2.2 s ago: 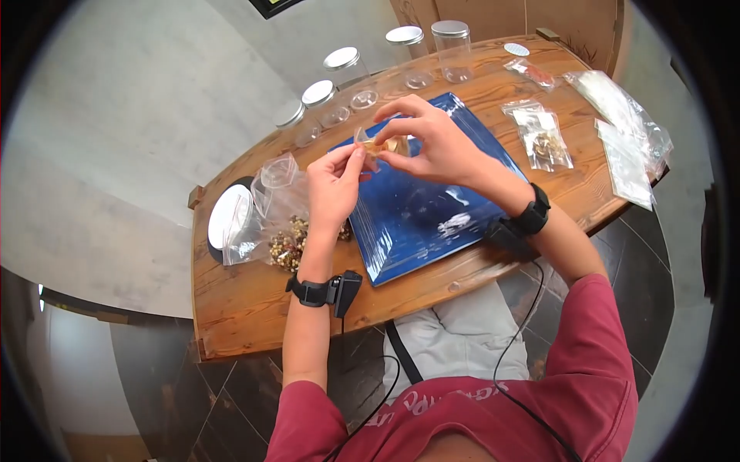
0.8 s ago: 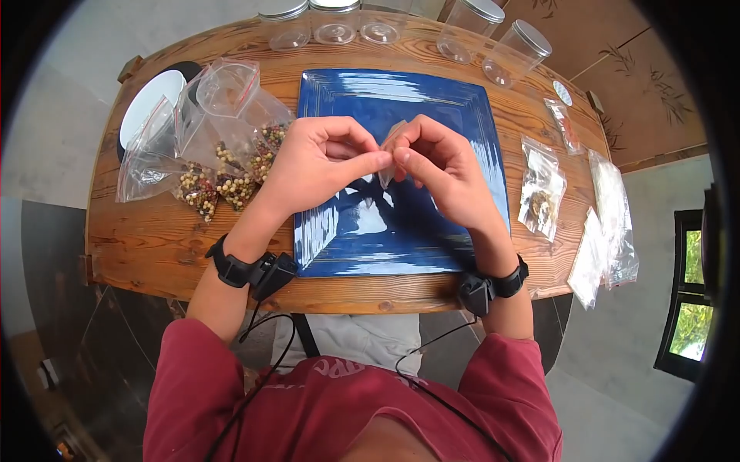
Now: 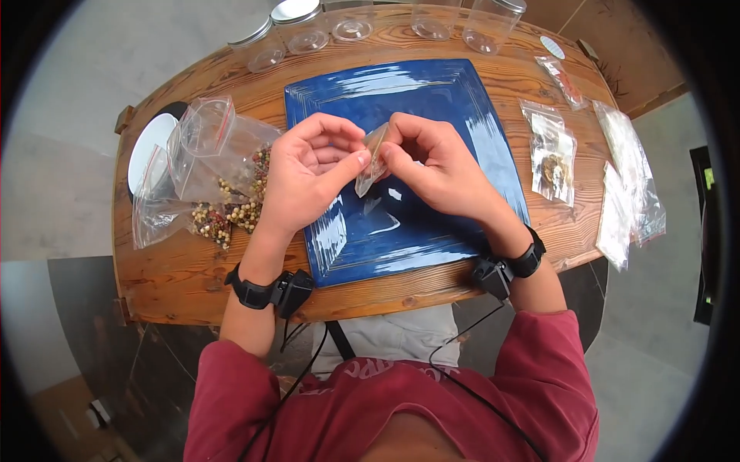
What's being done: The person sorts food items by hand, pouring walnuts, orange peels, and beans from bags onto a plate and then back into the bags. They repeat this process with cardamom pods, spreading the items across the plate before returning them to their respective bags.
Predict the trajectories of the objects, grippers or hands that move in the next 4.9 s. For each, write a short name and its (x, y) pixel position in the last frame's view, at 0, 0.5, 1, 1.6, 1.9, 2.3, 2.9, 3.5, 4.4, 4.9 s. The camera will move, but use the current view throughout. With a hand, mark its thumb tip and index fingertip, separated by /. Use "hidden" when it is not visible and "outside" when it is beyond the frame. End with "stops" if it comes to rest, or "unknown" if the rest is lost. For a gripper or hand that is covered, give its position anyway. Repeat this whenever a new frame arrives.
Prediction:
small clear zip bag: (372, 159) (377, 161) (385, 166) (374, 145) (376, 144) (375, 151) (376, 160) (381, 169) (393, 139) (384, 146)
dried orange peel pieces: (372, 165) hidden hidden (353, 145) (352, 146) (353, 147) (372, 151) (379, 168) (393, 138) (387, 149)
left hand: (366, 152)/(363, 139) (371, 153)/(371, 147) (371, 169)/(374, 156) (390, 181)/(378, 106) (369, 164)/(358, 109) (367, 162)/(357, 107) (384, 174)/(370, 122) (368, 150)/(363, 122) (353, 137)/(349, 119) (359, 144)/(347, 111)
right hand: (383, 149)/(387, 160) (379, 164)/(390, 172) (385, 167)/(389, 180) (411, 139)/(416, 152) (412, 143)/(420, 138) (395, 171)/(383, 117) (384, 186)/(377, 132) (409, 180)/(426, 176) (413, 129)/(409, 125) (406, 132)/(406, 130)

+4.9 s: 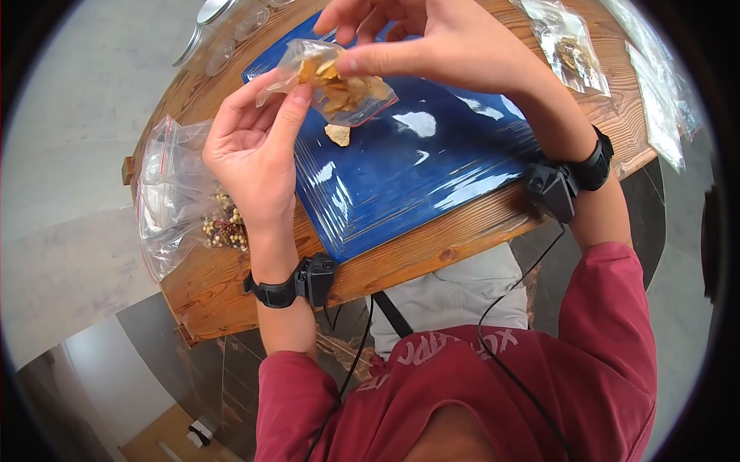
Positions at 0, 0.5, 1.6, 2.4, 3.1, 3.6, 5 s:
small clear zip bag: (330, 83) (336, 76) (359, 81) (334, 89) (320, 86) (295, 58) (342, 98)
dried orange peel pieces: (338, 85) (334, 78) (361, 85) (367, 123) (365, 121) (371, 133) (371, 133)
left hand: (306, 94)/(277, 67) (309, 95)/(295, 76) (318, 102)/(310, 86) (300, 96)/(282, 84) (321, 105)/(310, 89) (290, 93)/(286, 86) (375, 145)/(291, 42)
right hand: (335, 54)/(342, 53) (350, 59)/(341, 50) (357, 49)/(351, 36) (345, 61)/(341, 44) (348, 79)/(349, 70) (352, 33)/(349, 29) (361, 90)/(376, 83)

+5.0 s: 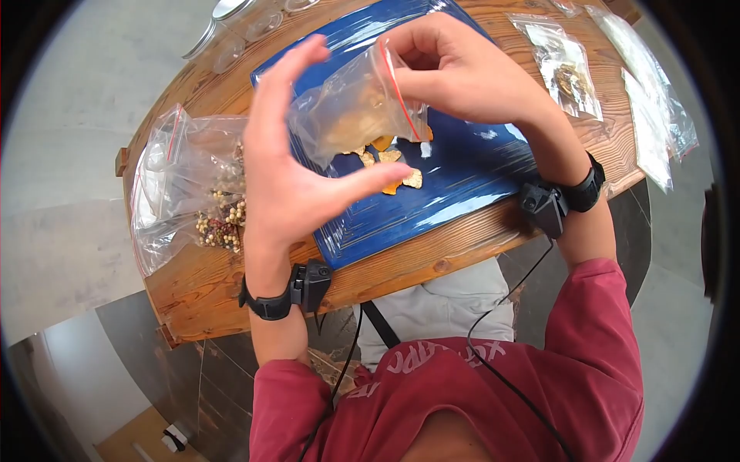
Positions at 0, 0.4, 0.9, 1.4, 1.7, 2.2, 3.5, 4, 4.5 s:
small clear zip bag: (356, 106) (360, 128) (308, 110) (332, 127) (311, 127) (315, 130) (351, 145) (287, 141) (312, 123)
left hand: (384, 153)/(318, 45) (382, 138)/(363, 71) (341, 115)/(313, 78) (378, 146)/(336, 94) (362, 129)/(327, 83) (341, 132)/(323, 94) (398, 153)/(365, 102) (355, 134)/(300, 71) (351, 132)/(326, 78)
right hand: (376, 100)/(389, 95) (358, 116)/(365, 114) (434, 74)/(435, 56) (372, 121)/(371, 103) (365, 79)/(360, 65) (391, 93)/(380, 84) (341, 124)/(357, 107) (409, 116)/(408, 99) (396, 114)/(397, 100)

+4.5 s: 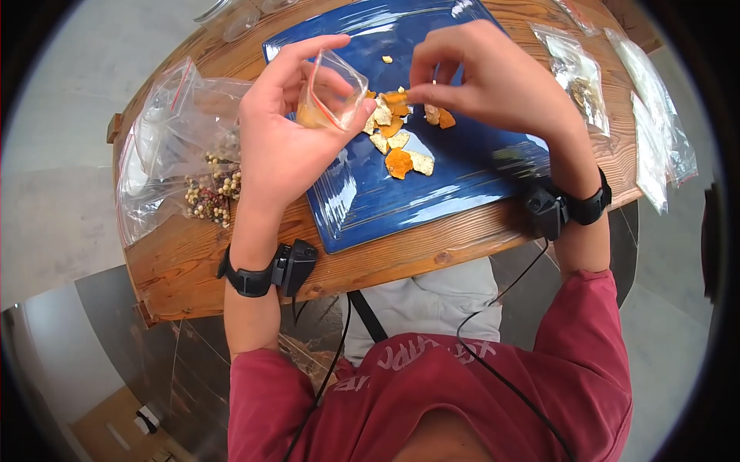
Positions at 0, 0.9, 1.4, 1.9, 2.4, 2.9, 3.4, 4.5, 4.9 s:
small clear zip bag: (331, 92) (311, 85) (334, 94) (331, 92) (342, 98) (335, 92) (352, 106) stops
left hand: (370, 108)/(354, 49) (366, 89)/(329, 37) (371, 106)/(342, 56) (371, 104)/(342, 57) (379, 114)/(353, 65) (381, 102)/(347, 52) (392, 127)/(363, 71) (389, 127)/(367, 72) (384, 123)/(369, 71)
right hand: (418, 97)/(420, 83) (431, 75)/(397, 50) (409, 87)/(384, 69) (418, 78)/(401, 61) (407, 68)/(386, 51) (444, 77)/(439, 61) (416, 65)/(420, 58) (414, 74)/(413, 62) (407, 82)/(397, 69)

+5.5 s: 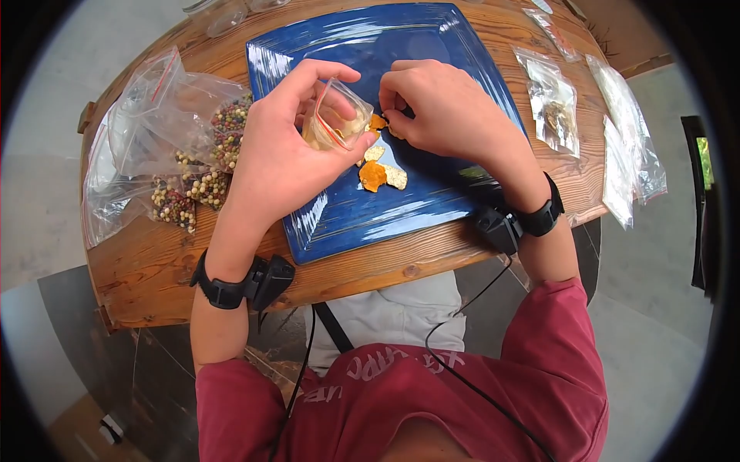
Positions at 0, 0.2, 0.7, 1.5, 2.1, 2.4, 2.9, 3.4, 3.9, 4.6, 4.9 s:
small clear zip bag: (336, 118) (338, 117) (334, 118) (303, 98) (278, 88) (282, 88) (314, 104) (289, 91) (319, 104) (325, 110) (298, 94)
left hand: (366, 136)/(359, 82) (366, 138)/(360, 84) (364, 127)/(349, 74) (346, 108)/(323, 58) (338, 92)/(307, 39) (329, 89)/(302, 36) (359, 115)/(333, 60) (342, 99)/(311, 36) (359, 123)/(334, 60) (374, 141)/(341, 61) (360, 109)/(321, 45)
right hand: (398, 106)/(398, 106) (397, 106)/(400, 104) (367, 87)/(366, 76) (361, 67)/(374, 54) (356, 80)/(352, 71) (350, 107)/(347, 97) (336, 55)/(304, 38) (373, 120)/(375, 108) (361, 69)/(339, 44) (353, 129)/(335, 99) (353, 66)/(350, 55)

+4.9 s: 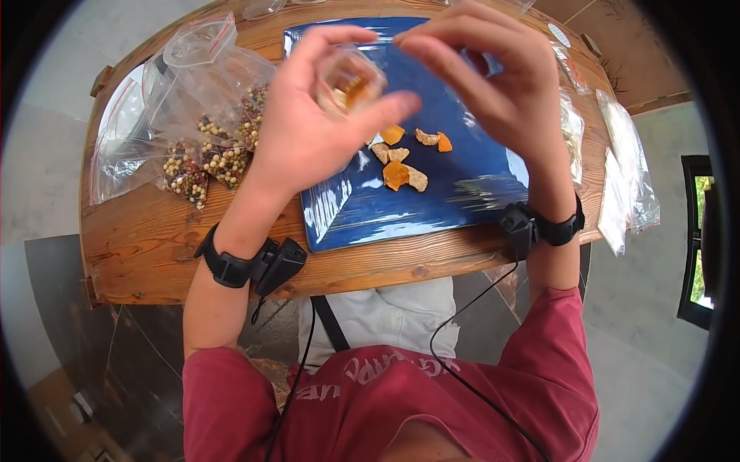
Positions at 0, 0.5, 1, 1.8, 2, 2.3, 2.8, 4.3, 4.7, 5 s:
small clear zip bag: (349, 83) (299, 65) (363, 103) (336, 78) (353, 91) (329, 73) (325, 71) (339, 78) (362, 101) (348, 85)
left hand: (406, 107)/(379, 42) (371, 74)/(326, 13) (418, 134)/(398, 67) (384, 100)/(366, 42) (401, 117)/(384, 53) (387, 97)/(362, 32) (382, 89)/(357, 27) (383, 100)/(363, 41) (396, 123)/(392, 62) (390, 107)/(378, 49)
right hand: (410, 68)/(408, 57) (398, 133)/(396, 117) (391, 81)/(384, 69) (398, 74)/(398, 61) (404, 66)/(392, 40) (384, 64)/(375, 50) (369, 125)/(367, 113) (430, 159)/(435, 139) (393, 111)/(390, 95) (413, 116)/(412, 96)

